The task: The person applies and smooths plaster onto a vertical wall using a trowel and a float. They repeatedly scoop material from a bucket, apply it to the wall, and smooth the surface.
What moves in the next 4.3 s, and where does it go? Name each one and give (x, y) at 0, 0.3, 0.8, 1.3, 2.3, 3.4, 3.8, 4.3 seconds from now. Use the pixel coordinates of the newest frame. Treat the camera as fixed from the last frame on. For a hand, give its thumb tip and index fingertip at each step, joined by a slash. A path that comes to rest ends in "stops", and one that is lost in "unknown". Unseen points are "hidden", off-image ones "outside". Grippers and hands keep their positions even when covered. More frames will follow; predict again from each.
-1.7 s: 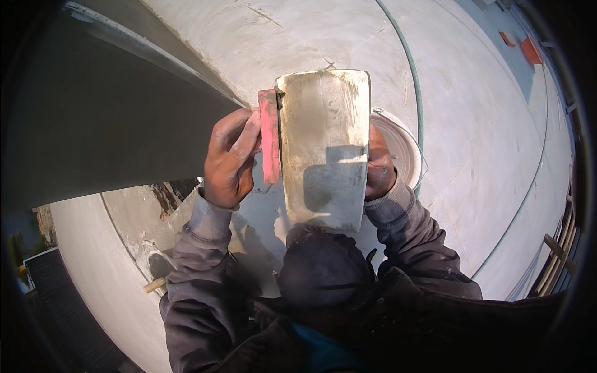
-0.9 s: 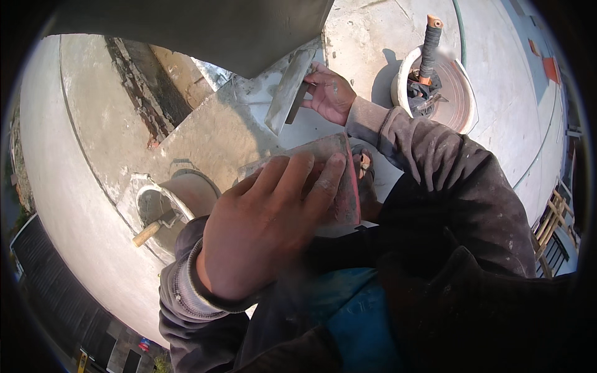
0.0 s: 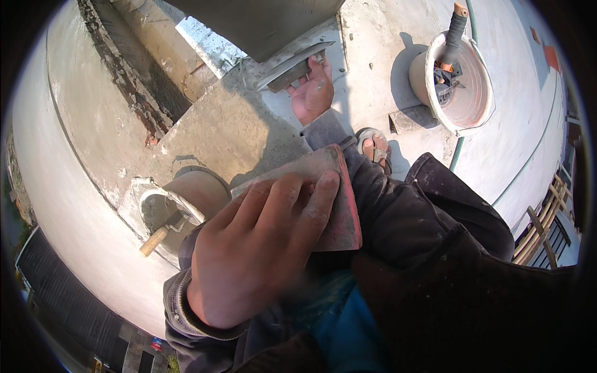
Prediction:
red rectangular plastering float: (303, 200) (297, 209) (289, 219) (289, 213) (296, 204) (299, 208) (302, 200) (306, 199)
steel finishing trowel with wooden handle: (295, 67) (304, 56) (310, 41) (304, 36) (305, 36) (308, 35) (308, 41) (309, 28)
left hand: (292, 220)/(332, 176) (315, 225)/(341, 183) (320, 242)/(329, 202) (335, 232)/(325, 210) (334, 223)/(329, 200) (352, 231)/(332, 194) (354, 224)/(335, 185) (362, 223)/(343, 182)
right hand: (314, 60)/(311, 52) (309, 54)/(317, 47) (312, 39)/(324, 35) (312, 30)/(317, 27) (312, 32)/(315, 26) (319, 30)/(315, 29) (311, 40)/(316, 36) (323, 23)/(318, 20)

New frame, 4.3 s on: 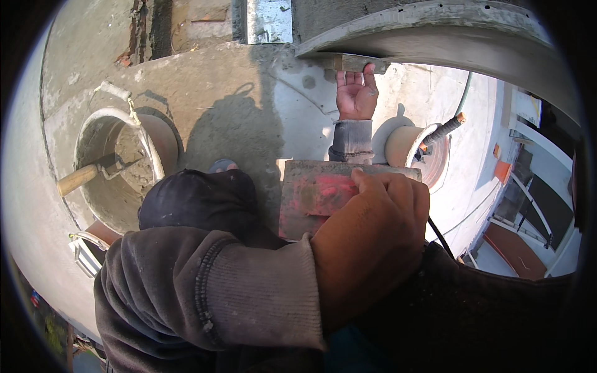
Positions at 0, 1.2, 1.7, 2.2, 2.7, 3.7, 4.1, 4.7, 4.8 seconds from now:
red rectangular plastering float: (343, 199) (334, 210) (315, 244) (386, 186) (447, 124) (421, 72) (239, 27) (280, 33) (302, 35)
steel finishing trowel with wooden handle: (356, 62) (342, 64) (413, 57) (539, 185) (519, 193) (480, 146) (475, 49) (463, 55) (507, 66)
left hand: (395, 230)/(387, 196) (402, 237)/(388, 212) (420, 287)/(405, 276) (436, 307)/(442, 280) (451, 115)/(451, 94) (401, 76)/(435, 15) (119, 10)/outside outside outside
right hand: (372, 67)/(367, 61) (350, 67)/(348, 63) (436, 71)/(424, 59) (539, 199)/(540, 165) (490, 194)/(545, 197) (487, 164)/(493, 126) (457, 51)/(490, 55) (486, 76)/(476, 66) (525, 91)/(514, 73)

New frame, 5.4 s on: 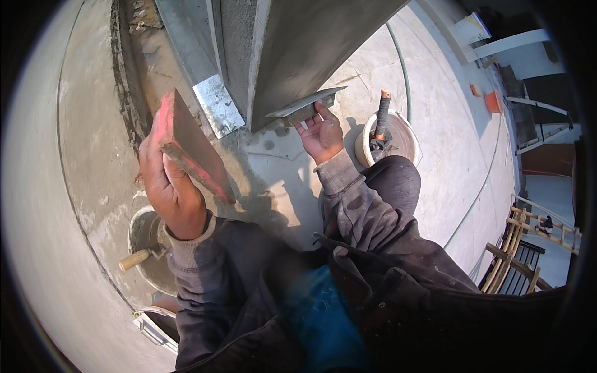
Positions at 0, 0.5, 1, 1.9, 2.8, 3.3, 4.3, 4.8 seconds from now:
red rectangular plastering float: (194, 147) (193, 144) (201, 144) (224, 141) (237, 157) (216, 167) (224, 170) (221, 168)
steel finishing trowel with wooden handle: (306, 104) (314, 62) outside (352, 141) (290, 133) (274, 116) (290, 120) (299, 109)
left hand: (165, 149)/(164, 120) (169, 147)/(166, 115) (178, 145)/(173, 112) (199, 145)/(206, 113) (216, 168)/(209, 133) (194, 182)/(191, 159) (216, 187)/(196, 151) (210, 183)/(197, 149)
right hand: (321, 99)/(315, 94) (335, 60)/(326, 59) outside (363, 149)/(355, 109) (305, 131)/(301, 119) (287, 110)/(290, 106) (301, 114)/(298, 112) (310, 104)/(305, 102)

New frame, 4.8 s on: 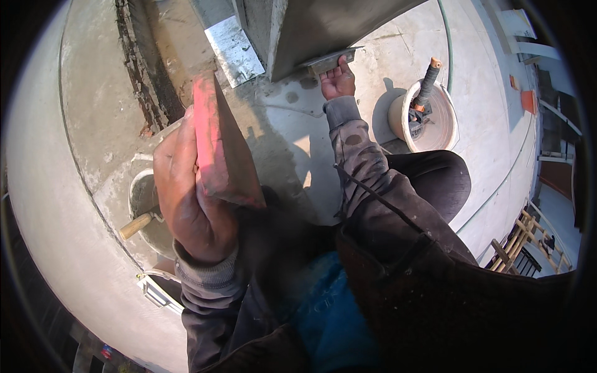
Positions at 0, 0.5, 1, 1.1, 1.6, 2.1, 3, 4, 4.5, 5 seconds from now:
red rectangular plastering float: (224, 145) (222, 140) (196, 138) (203, 130) (202, 140) (216, 276) (279, 184) (323, 163) (221, 135) (228, 131)
steel finishing trowel with wooden handle: (329, 61) (346, 33) (506, 69) (521, 94) (460, 82) (419, 44) (443, 190) (442, 197) hidden outside
left hand: (206, 170)/(190, 116) (202, 160)/(195, 105) (174, 139)/(174, 112) (174, 132)/(184, 106) (179, 125)/(162, 87) (216, 279)/(137, 211) (247, 191)/(269, 137) (313, 199)/(268, 118) (185, 172)/(187, 104) (192, 160)/(193, 102)
right hand: (343, 56)/(337, 53) (367, 32)/(361, 32) (536, 101)/(526, 62) (541, 121)/(536, 82) (480, 96)/(472, 69) (434, 74)/(437, 16) (434, 197)/(498, 160) (488, 174)/(455, 93) unknown

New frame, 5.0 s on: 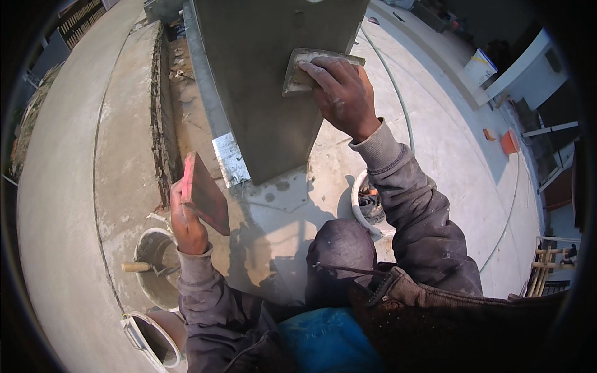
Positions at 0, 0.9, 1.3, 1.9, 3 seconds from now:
red rectangular plastering float: (204, 193) (208, 194) (209, 195) (210, 194) (66, 32)
steel finishing trowel with wooden handle: (320, 71) (316, 74) (318, 51) (325, 84) (320, 26)
right hand: (320, 80)/(305, 58) (318, 66)/(308, 52) (319, 46)/(309, 26) (327, 75)/(317, 58) (318, 24)/(313, 6)

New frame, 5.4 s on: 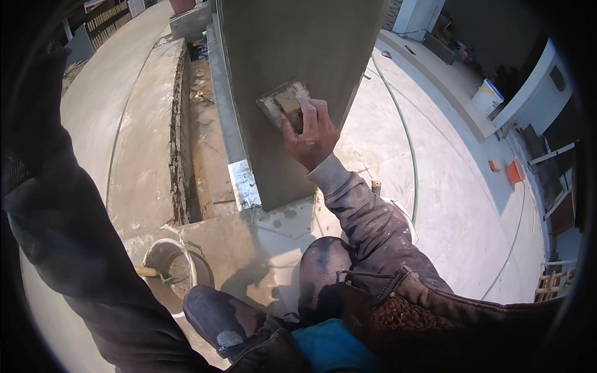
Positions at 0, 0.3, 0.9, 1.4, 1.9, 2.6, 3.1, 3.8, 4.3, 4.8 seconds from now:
red rectangular plastering float: hidden hidden hidden outside (165, 72) (246, 189) (98, 64) hidden hidden hidden
steel finishing trowel with wooden handle: (286, 107) outside (290, 84) (292, 180) (360, 190) (285, 176) hidden hidden hidden hidden
right hand: (294, 65)/(316, 46) outside (287, 86)/(314, 64) (289, 175)/(291, 157) (368, 179)/(366, 166) (284, 191)/(290, 152) unknown

